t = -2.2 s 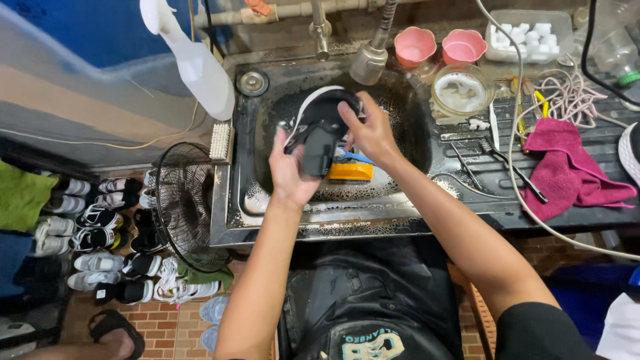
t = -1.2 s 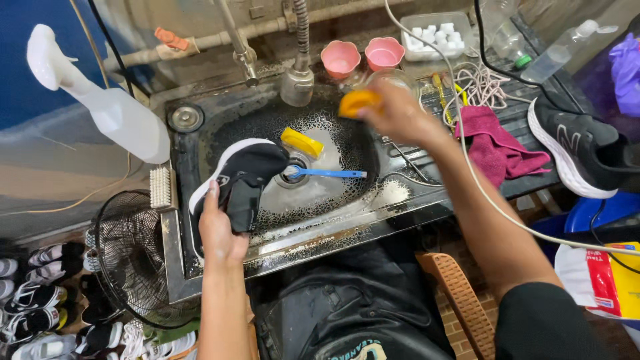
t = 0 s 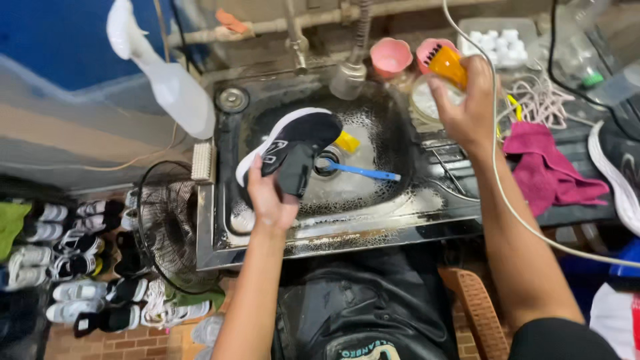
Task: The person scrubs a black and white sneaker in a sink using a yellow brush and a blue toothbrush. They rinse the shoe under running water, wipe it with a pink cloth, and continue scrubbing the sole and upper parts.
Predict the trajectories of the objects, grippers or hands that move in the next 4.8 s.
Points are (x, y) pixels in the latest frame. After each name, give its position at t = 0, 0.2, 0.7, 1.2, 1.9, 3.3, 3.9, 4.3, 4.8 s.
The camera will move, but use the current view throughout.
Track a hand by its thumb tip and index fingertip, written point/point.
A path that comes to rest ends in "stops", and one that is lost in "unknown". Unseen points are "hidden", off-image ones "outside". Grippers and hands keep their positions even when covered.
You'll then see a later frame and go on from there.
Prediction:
black sneaker with white sole: (292, 145) (306, 141) (305, 138) (316, 138) (291, 160) (280, 156) (279, 143) (311, 111) (299, 126)
orange-yellow scrub brush with black bristles: (446, 65) (364, 120) (324, 153) (319, 178) (356, 133) (434, 95) (453, 70) (312, 136) (340, 149)
left hand: (261, 161)/(294, 150) (287, 155)/(315, 147) (286, 158)/(314, 151) (293, 157)/(321, 148) (313, 177)/(318, 197) (263, 163)/(270, 163) (233, 154)/(260, 145) (293, 149)/(319, 138) (279, 142)/(301, 128)
right hand: (434, 85)/(456, 76) (350, 129)/(371, 129) (312, 167)/(327, 163) (303, 198)/(320, 192) (347, 138)/(363, 144) (426, 112)/(443, 85) (452, 87)/(465, 68) (301, 143)/(317, 141) (341, 154)/(349, 164)

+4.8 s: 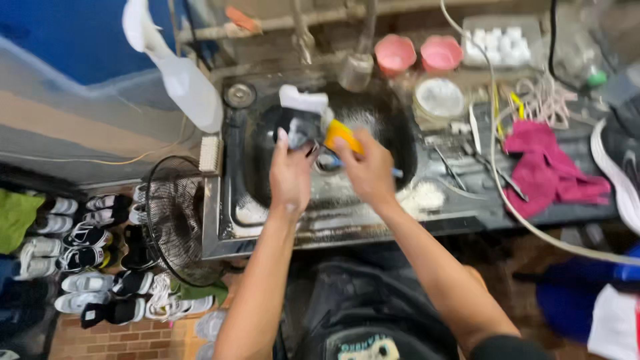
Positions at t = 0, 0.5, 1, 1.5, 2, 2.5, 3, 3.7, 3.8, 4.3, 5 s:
black sneaker with white sole: (303, 118) (323, 148) (334, 154) (320, 168) (330, 181) (295, 182) (311, 166) (322, 190) (316, 173) (318, 182) (325, 168)
orange-yellow scrub brush with black bristles: (342, 138) (353, 182) (335, 209) (371, 136) (350, 128) (355, 153) (336, 151) (345, 167) (319, 214) (345, 142) (312, 215)
left hand: (284, 132)/(305, 121) (346, 224)/(349, 181) (345, 229)/(351, 197) (321, 242)/(332, 226) (322, 255)/(324, 202) (232, 200)/(276, 174) (254, 182)/(302, 163) (268, 195)/(323, 175) (259, 196)/(318, 174) (258, 192)/(314, 169) (260, 202)/(325, 179)
right hand: (343, 144)/(351, 155) (336, 212)/(355, 205) (322, 252)/(333, 242) (383, 134)/(373, 145) (337, 203)/(347, 149) (349, 182)/(357, 169) (323, 196)/(329, 186) (330, 177)/(344, 176) (301, 238)/(316, 234) (336, 150)/(346, 151) (303, 221)/(313, 216)

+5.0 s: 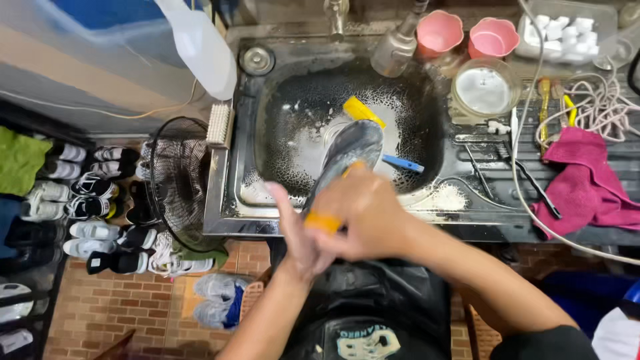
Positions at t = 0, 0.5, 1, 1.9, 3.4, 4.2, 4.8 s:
black sneaker with white sole: (348, 158) (338, 156) (337, 171) (294, 170) (300, 153) (310, 118) (322, 139)
orange-yellow scrub brush with black bristles: (328, 213) (350, 183) (370, 147) (391, 121) (401, 96) (368, 129) (435, 155)
left hand: (271, 189)/(346, 170) (256, 188)/(328, 161) (254, 190)/(331, 166) (214, 187)/(285, 164) (288, 213)/(293, 206) (252, 156)/(315, 111) (360, 194)/(337, 152)
right hand: (317, 219)/(329, 213) (327, 217)/(339, 209) (344, 173)/(364, 164) (375, 156)/(389, 142) (369, 161)/(403, 127) (361, 140)/(368, 145) (408, 186)/(429, 185)

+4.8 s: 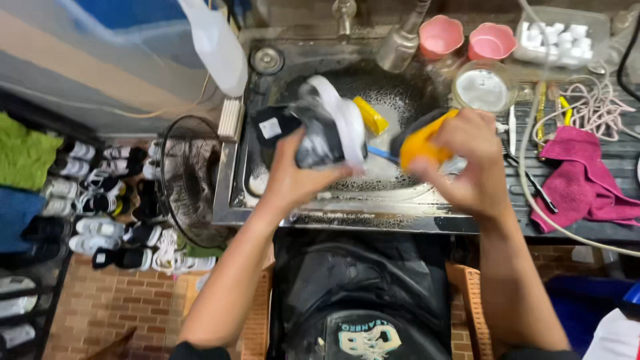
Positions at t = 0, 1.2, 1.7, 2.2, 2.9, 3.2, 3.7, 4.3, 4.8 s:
black sneaker with white sole: (322, 132) (353, 177) (333, 187) (343, 175) (348, 170) (351, 170) (340, 195) (339, 193) (332, 205)
orange-yellow scrub brush with black bristles: (425, 142) (393, 137) (366, 156) (383, 159) (393, 141) (386, 137) (473, 85) (463, 84) (353, 170)
left hand: (358, 182)/(336, 145) (337, 251)/(343, 243) (263, 206)/(326, 184) (282, 201)/(345, 183) (329, 211)/(350, 187) (365, 224)/(361, 207) (333, 143)/(323, 169) (335, 132)/(317, 164) (340, 134)/(339, 160)
right hand: (401, 170)/(421, 170) (371, 160)/(382, 148) (356, 173)/(364, 166) (357, 194)/(372, 195) (382, 164)/(394, 152) (383, 154)/(391, 149) (470, 109)/(478, 77) (452, 100)/(470, 84) (341, 203)/(356, 196)

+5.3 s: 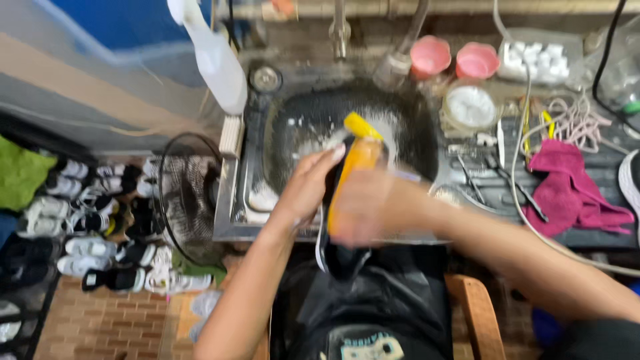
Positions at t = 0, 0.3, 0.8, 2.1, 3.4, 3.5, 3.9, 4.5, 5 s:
black sneaker with white sole: (338, 225) (338, 219) (347, 218) (354, 212) (361, 194) (368, 187) (342, 134) (328, 156) (318, 139)
orange-yellow scrub brush with black bristles: (353, 180) (349, 179) (391, 129) (374, 172) (387, 131) (394, 127) (381, 132) (387, 151) (355, 134)
left hand: (349, 153)/(362, 159) (340, 152)/(350, 161) (347, 159)/(360, 164) (350, 150)/(362, 161) (337, 149)/(346, 130) (328, 169)/(337, 154) (299, 194)/(361, 171) (259, 192)/(326, 152) (246, 184)/(323, 138)
right hand: (347, 197)/(356, 192) (336, 209)/(345, 200) (349, 187)/(366, 181) (351, 216)/(371, 209) (376, 157)/(395, 149) (384, 145)/(400, 145) (371, 162)/(394, 162) (367, 175)/(376, 165) (321, 189)/(337, 187)

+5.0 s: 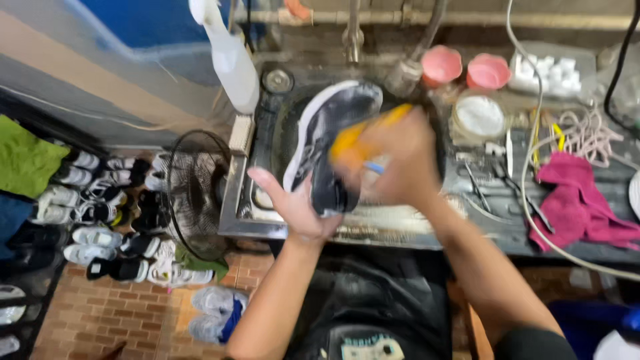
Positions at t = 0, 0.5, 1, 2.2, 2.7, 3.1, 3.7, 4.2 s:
black sneaker with white sole: (328, 140) (329, 136) (305, 153) (313, 118) (350, 176) (365, 173) (357, 158) (336, 191)
orange-yellow scrub brush with black bristles: (365, 135) (368, 142) (387, 107) (420, 141) (414, 152) (439, 112) (410, 146) (379, 160)
left hand: (257, 180)/(333, 140) (322, 183)/(364, 160) (341, 201)/(337, 165) (311, 135)/(320, 122) (378, 224)/(382, 182) (360, 227)/(362, 195) (295, 206)/(361, 182) (278, 193)/(331, 174)
right hand: (329, 187)/(345, 186) (345, 165)/(361, 161) (375, 147)/(399, 121) (409, 142)/(416, 149) (379, 205)/(402, 192) (437, 132)/(436, 132) (377, 211)/(406, 158) (381, 194)/(377, 174)

